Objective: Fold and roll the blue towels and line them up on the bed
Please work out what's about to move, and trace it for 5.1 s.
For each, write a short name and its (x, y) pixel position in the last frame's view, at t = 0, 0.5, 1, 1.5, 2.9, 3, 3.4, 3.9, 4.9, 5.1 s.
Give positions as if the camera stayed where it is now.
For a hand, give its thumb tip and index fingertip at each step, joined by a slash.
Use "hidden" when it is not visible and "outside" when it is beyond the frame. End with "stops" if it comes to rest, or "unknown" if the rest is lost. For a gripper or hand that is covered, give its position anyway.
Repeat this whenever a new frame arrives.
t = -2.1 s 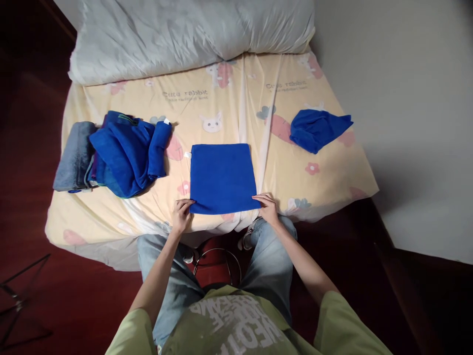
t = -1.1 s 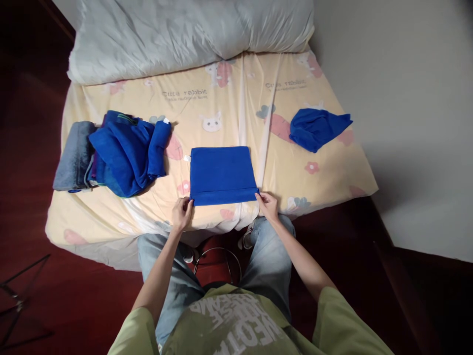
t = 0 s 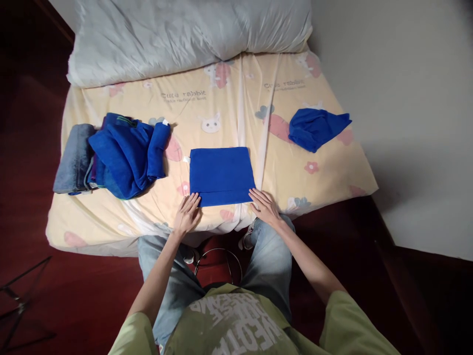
blue towel: (221, 177) (220, 177) (221, 190) (221, 182) (220, 181) (220, 180) (219, 192) (219, 193) (219, 185) (219, 185)
left hand: (200, 211)/(202, 197) (193, 209)/(202, 197) (190, 217)/(197, 208) (190, 204)/(189, 201) (195, 205)/(203, 193) (195, 203)/(202, 190) (190, 216)/(200, 203) (187, 217)/(196, 205) (189, 192)/(184, 189) (189, 192)/(185, 190)
right hand: (252, 204)/(246, 193) (256, 201)/(245, 193) (260, 208)/(250, 199) (256, 196)/(257, 189) (253, 199)/(244, 189) (253, 196)/(244, 186) (256, 207)/(244, 199) (255, 205)/(247, 196) (250, 186)/(253, 185) (250, 186)/(253, 185)

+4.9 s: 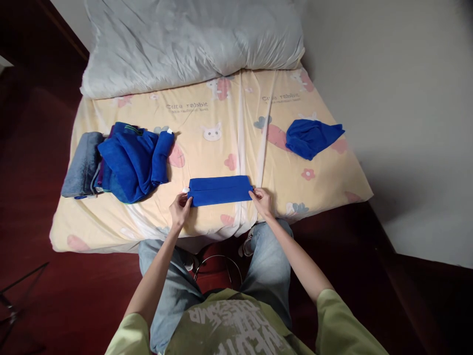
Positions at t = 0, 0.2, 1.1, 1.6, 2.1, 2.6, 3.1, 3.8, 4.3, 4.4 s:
blue towel: (220, 190) (220, 190) (219, 188) (220, 202) (219, 194) (219, 194) (219, 193) (227, 191) (211, 170) (213, 172)
left hand: (191, 197)/(187, 194) (192, 197)/(188, 194) (195, 204)/(203, 191) (190, 215)/(193, 204) (191, 195)/(188, 190) (191, 194)/(187, 190) (190, 195)/(184, 189) (166, 243)/(168, 234) (181, 215)/(175, 200) (184, 201)/(173, 183)
right hand: (250, 191)/(253, 190) (250, 192)/(252, 190) (250, 198)/(241, 188) (251, 207)/(246, 197) (246, 189)/(248, 185) (245, 189)/(248, 186) (243, 188)/(245, 181) (193, 204)/(183, 197) (188, 185)/(182, 176) (183, 176)/(178, 166)

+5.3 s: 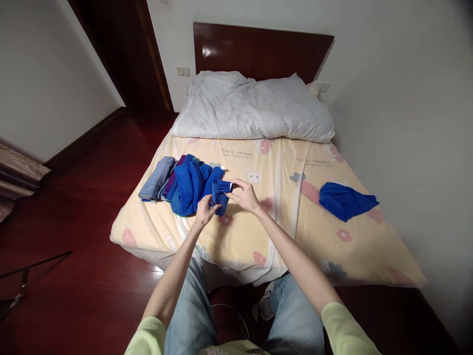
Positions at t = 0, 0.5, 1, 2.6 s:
left hand: (220, 204)/(216, 202) (218, 204)/(214, 203) (213, 205)/(193, 190) (240, 283)/(244, 285)
right hand: (226, 192)/(223, 183) (223, 193)/(220, 184) (234, 194)/(244, 166) (313, 224)/(308, 223)

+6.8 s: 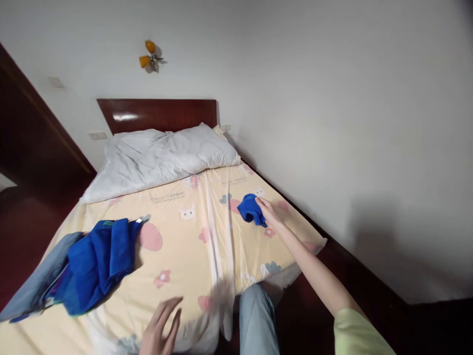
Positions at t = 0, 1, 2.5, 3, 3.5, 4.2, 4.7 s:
blue towel: (251, 209) (168, 310) outside outside outside (204, 309) (217, 302)
right hand: (256, 197)/(253, 203) (229, 298)/(220, 291) outside outside unknown

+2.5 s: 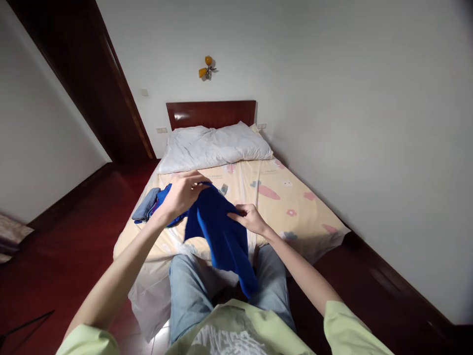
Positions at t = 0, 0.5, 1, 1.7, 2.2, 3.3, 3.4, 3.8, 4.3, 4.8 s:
blue towel: (220, 232) (203, 216) (213, 217) (249, 199) (254, 203) (246, 203) (247, 210) (248, 212) (249, 217) (245, 216)
left hand: (206, 187)/(212, 188) (168, 156)/(174, 152) (151, 164)/(152, 160) (172, 178)/(167, 180) (182, 183)/(178, 185) (201, 215)/(200, 215) (202, 222)/(202, 223) (206, 227)/(206, 226) (242, 209)/(243, 203) (232, 205)/(230, 199)
right hand: (227, 212)/(237, 218) (257, 258)/(256, 255) unknown

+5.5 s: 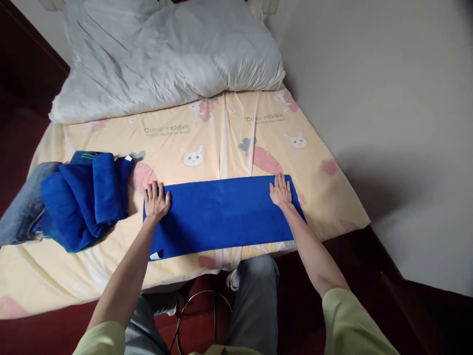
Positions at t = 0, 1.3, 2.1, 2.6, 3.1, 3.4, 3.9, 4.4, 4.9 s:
blue towel: (222, 214) (223, 216) (225, 223) (226, 221) (226, 218) (226, 218) (227, 218) (221, 240) (222, 271)
left hand: (171, 193)/(164, 182) (160, 247)/(147, 234) (190, 341)/(199, 328) (207, 265)/(212, 262) (223, 183)/(221, 180) (224, 184)/(221, 181) (222, 175)/(219, 176) (211, 157)/(211, 169) unknown
right hand: (269, 184)/(275, 175) (295, 222)/(301, 209) (244, 268)/(240, 261) (231, 249)/(228, 246) (233, 252)/(227, 247) (232, 251)/(227, 246) (233, 253)/(227, 251) (272, 278)/(261, 272) unknown

